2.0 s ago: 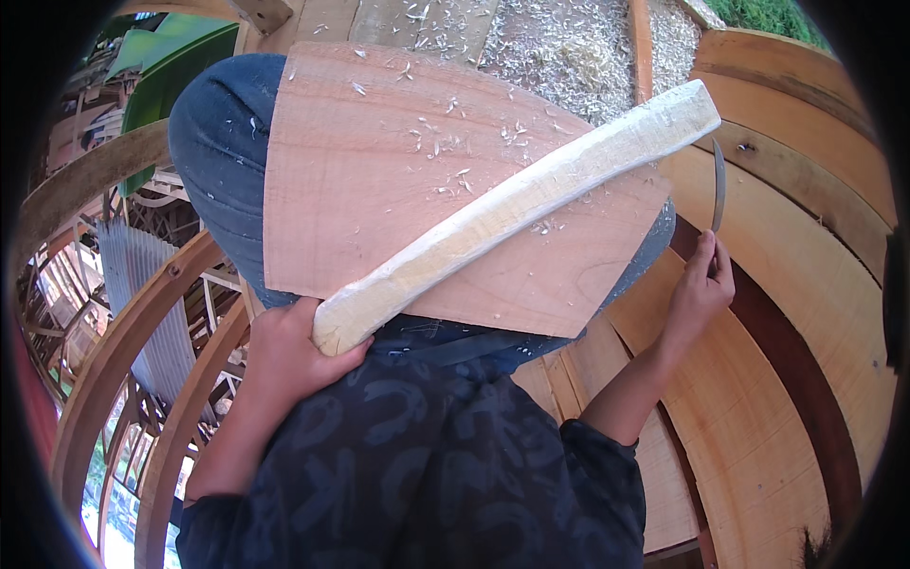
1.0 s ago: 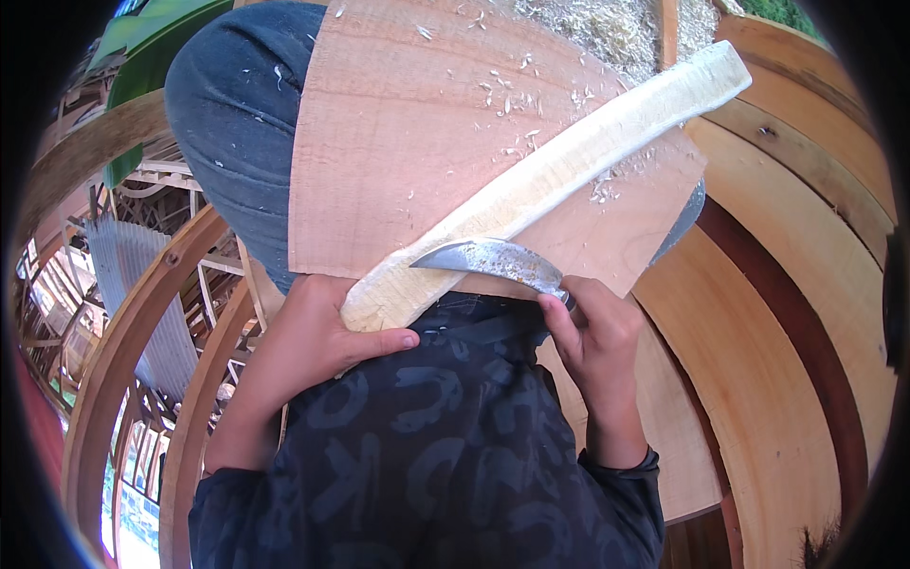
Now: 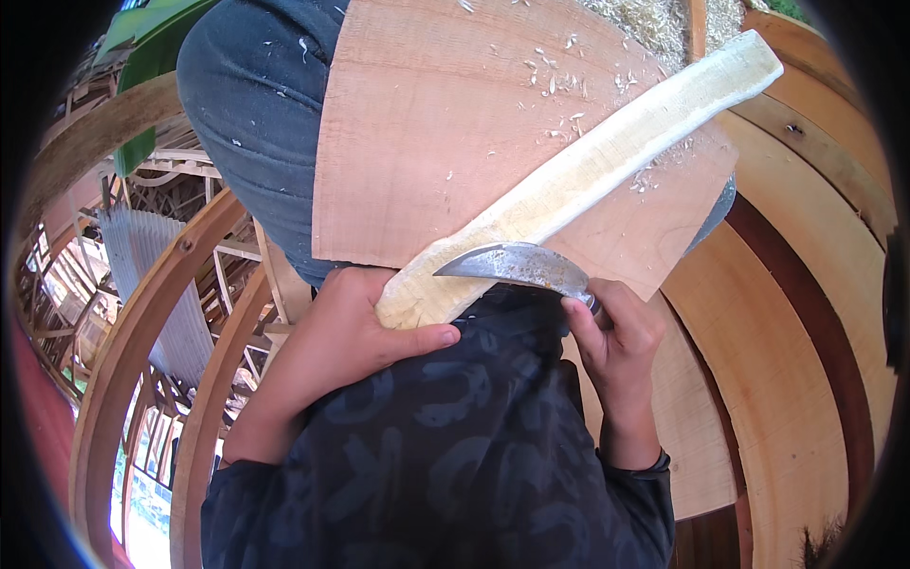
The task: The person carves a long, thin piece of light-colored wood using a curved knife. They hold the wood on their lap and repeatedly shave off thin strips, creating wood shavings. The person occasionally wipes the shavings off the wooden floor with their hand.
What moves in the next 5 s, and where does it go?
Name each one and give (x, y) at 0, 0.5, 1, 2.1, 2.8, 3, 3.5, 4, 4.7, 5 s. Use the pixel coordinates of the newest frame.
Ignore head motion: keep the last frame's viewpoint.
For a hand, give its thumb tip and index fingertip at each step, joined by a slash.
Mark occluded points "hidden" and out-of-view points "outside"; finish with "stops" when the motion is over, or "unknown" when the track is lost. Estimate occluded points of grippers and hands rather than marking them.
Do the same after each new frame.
long pale wooden stick: (580, 174) (577, 173) (577, 175) (572, 172) (558, 176) (555, 177) (555, 182) (552, 177) (564, 153) (551, 158)
curved knife: (529, 265) (540, 254) (706, 218) (533, 261) (526, 274) (538, 256) (506, 267) (693, 168) (515, 234) (659, 160)
left hand: (452, 335)/(430, 297) (452, 335)/(429, 299) (449, 340)/(429, 309) (449, 337)/(436, 306) (449, 338)/(435, 311) (440, 338)/(425, 317) (416, 319)/(440, 304) (412, 291)/(402, 325) (390, 259)/(403, 312) (400, 257)/(420, 306)
right hand: (559, 301)/(586, 291) (568, 284)/(596, 275) (690, 253)/(686, 264) (563, 290)/(594, 283) (561, 302)/(591, 293) (566, 282)/(597, 273) (539, 296)/(573, 280) (659, 221)/(668, 229) (553, 272)/(580, 270) (655, 213)/(661, 222)

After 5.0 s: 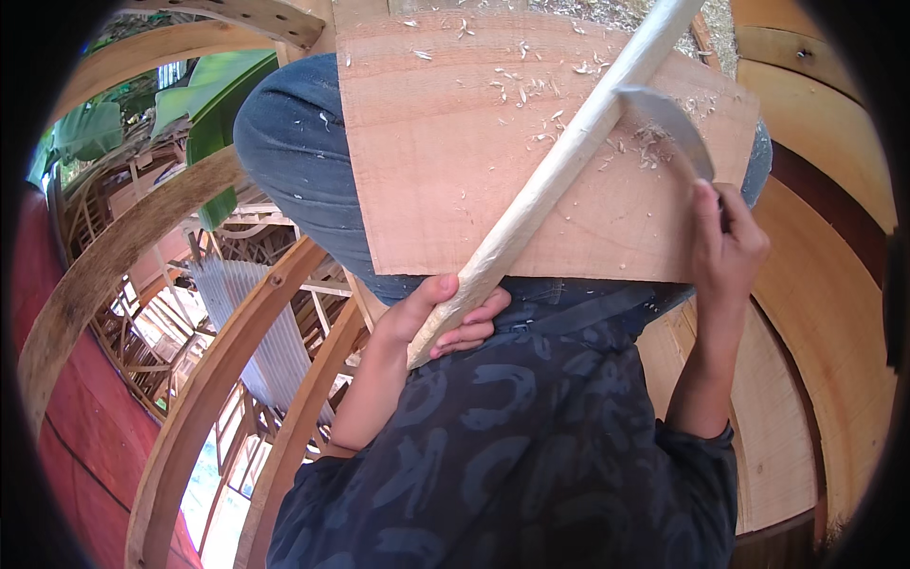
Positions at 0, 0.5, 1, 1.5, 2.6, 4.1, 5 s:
long pale wooden stick: (569, 156) (574, 145) (597, 140) (634, 115) (636, 97) (644, 115) (661, 105)
curved knife: (678, 131) (600, 163) (689, 175) (593, 194) (667, 141) (627, 153) (760, 125)
left hand: (446, 267)/(479, 312) (450, 272)/(461, 319) (497, 324)/(477, 284) (512, 279)/(510, 238) (516, 271)/(517, 218) (537, 272)/(531, 237) (501, 278)/(491, 247)
right hand: (688, 187)/(700, 196) (638, 211)/(661, 221) (695, 224)/(698, 249) (615, 232)/(637, 252) (677, 177)/(699, 214) (644, 176)/(688, 206) (768, 149)/(759, 195)

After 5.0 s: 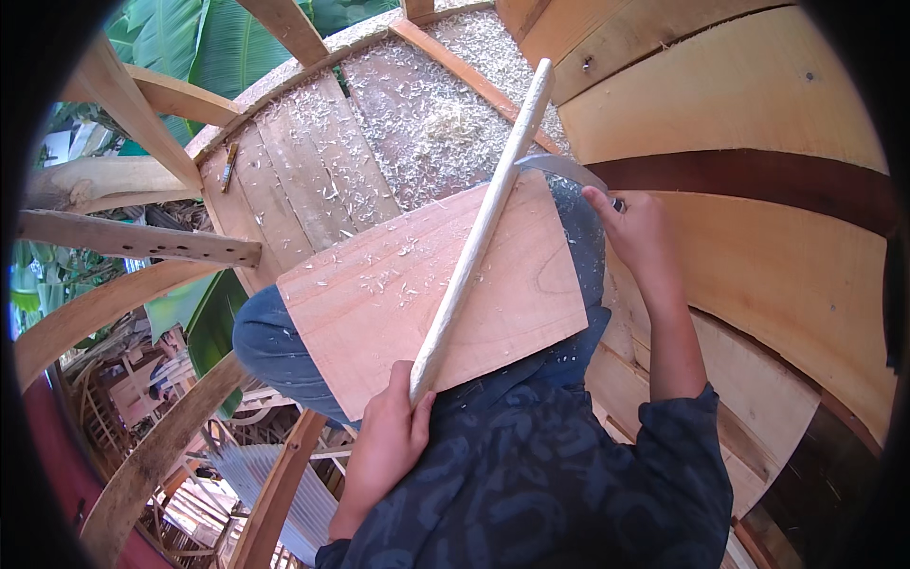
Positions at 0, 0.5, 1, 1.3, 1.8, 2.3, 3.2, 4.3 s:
long pale wooden stick: (485, 222) (491, 220) (495, 222) (502, 222) (499, 223) (499, 225) stops
curved knife: (572, 171) (529, 192) (506, 245) (502, 268) (549, 229) (547, 205) (504, 282) (501, 279)
left hand: (429, 395)/(415, 378) (432, 391)/(419, 379) (428, 393)/(417, 377) (432, 393)/(421, 378) (430, 394)/(421, 374) (425, 403)/(422, 373) (433, 401)/(428, 364) (439, 412)/(430, 365)
right hand: (578, 189)/(608, 220) (541, 212)/(584, 234) (520, 260)/(569, 269) (519, 284)/(569, 285) (551, 252)/(589, 267) (555, 233)/(595, 256) (518, 297)/(569, 297) (524, 277)/(573, 278)

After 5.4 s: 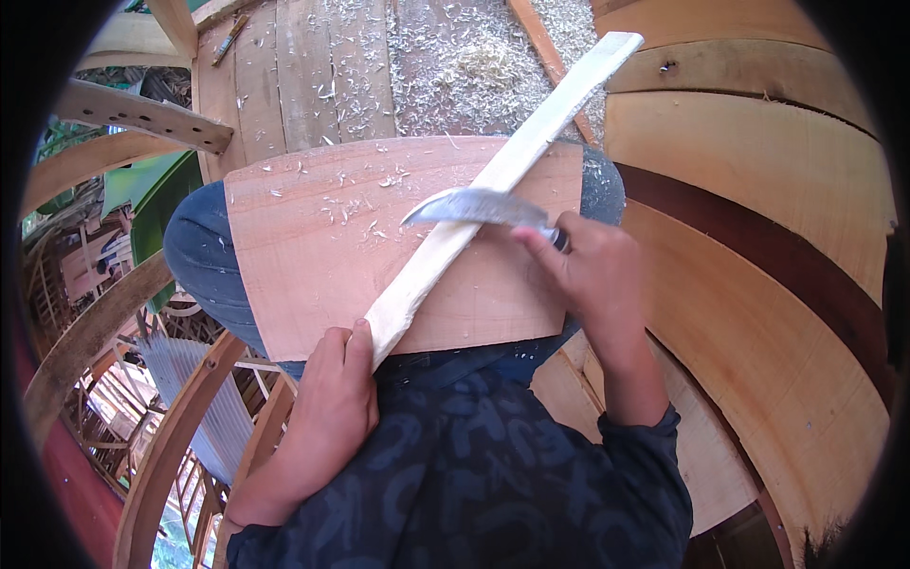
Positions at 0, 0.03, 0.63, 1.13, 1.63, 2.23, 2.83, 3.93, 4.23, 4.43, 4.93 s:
long pale wooden stick: (496, 181) (492, 186) (488, 186) (471, 196) (450, 202) (455, 198) (477, 190) (469, 198) stops
curved knife: (486, 208) (469, 232) (500, 185) (499, 200) (518, 170) (531, 160) (524, 200) (463, 258) (512, 215) (540, 203) (613, 154)
left hand: (359, 375)/(365, 322) (359, 376)/(364, 323) (353, 375)/(360, 320) (318, 373)/(328, 323) (307, 367)/(322, 325) (347, 345)/(299, 314) (380, 342)/(335, 316) stops
right hand: (521, 219)/(569, 234) (508, 233)/(560, 242) (523, 210)/(579, 222) (547, 262)/(549, 241) (549, 240)/(552, 213) (557, 219)/(564, 216) (549, 244)/(568, 251) (502, 294)/(525, 300) (534, 261)/(557, 270) (559, 251)/(580, 265) (622, 202)/(629, 223)

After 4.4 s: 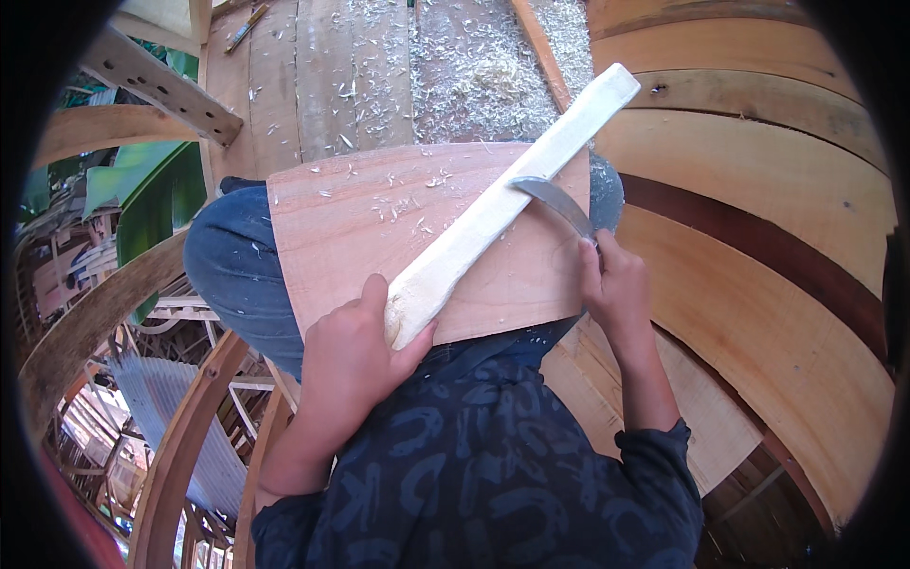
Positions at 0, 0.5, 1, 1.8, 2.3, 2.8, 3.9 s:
long pale wooden stick: (509, 196) (510, 196) (506, 190) (490, 187) (478, 190) stops
curved knife: (560, 203) (617, 164) (542, 187) (546, 177) (534, 188) (622, 148) (536, 185)
left hand: (428, 326)/(381, 305) (425, 327)/(377, 307) (419, 330)/(374, 306) (404, 338)/(374, 309) (395, 351)/(367, 323) stops
right hand: (578, 244)/(593, 257) (625, 204)/(629, 222) (570, 218)/(583, 232) (577, 209)/(590, 221) (577, 219)/(591, 234) (629, 182)/(633, 200) (569, 208)/(586, 218)

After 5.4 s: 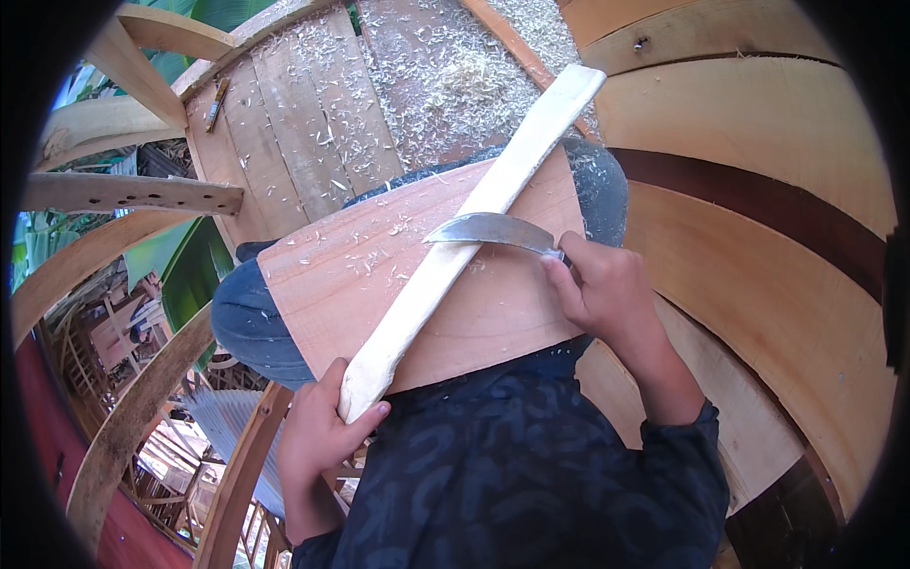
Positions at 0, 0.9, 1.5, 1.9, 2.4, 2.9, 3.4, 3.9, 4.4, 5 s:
long pale wooden stick: (466, 232) (477, 229) (481, 235) (479, 238) (477, 238) (474, 239) (471, 241) (466, 247) (471, 247) (458, 253)
curved knife: (500, 230) (552, 183) (520, 227) (521, 236) (574, 182) (530, 222) (518, 225) (509, 243) (518, 244) (534, 213)
left hand: (390, 405)/(362, 378) (397, 397)/(360, 376) (406, 391)/(363, 372) (404, 391)/(363, 373) (409, 390)/(365, 372) (399, 393)/(361, 378) (399, 398)/(361, 379) stops
right hand: (558, 250)/(580, 256) (574, 229)/(596, 244) (560, 255)/(584, 268) (555, 266)/(578, 274) (602, 226)/(620, 245) (567, 249)/(589, 259) (558, 256)/(580, 264) (559, 265)/(588, 277) (557, 274)/(585, 280) (559, 247)/(586, 252)

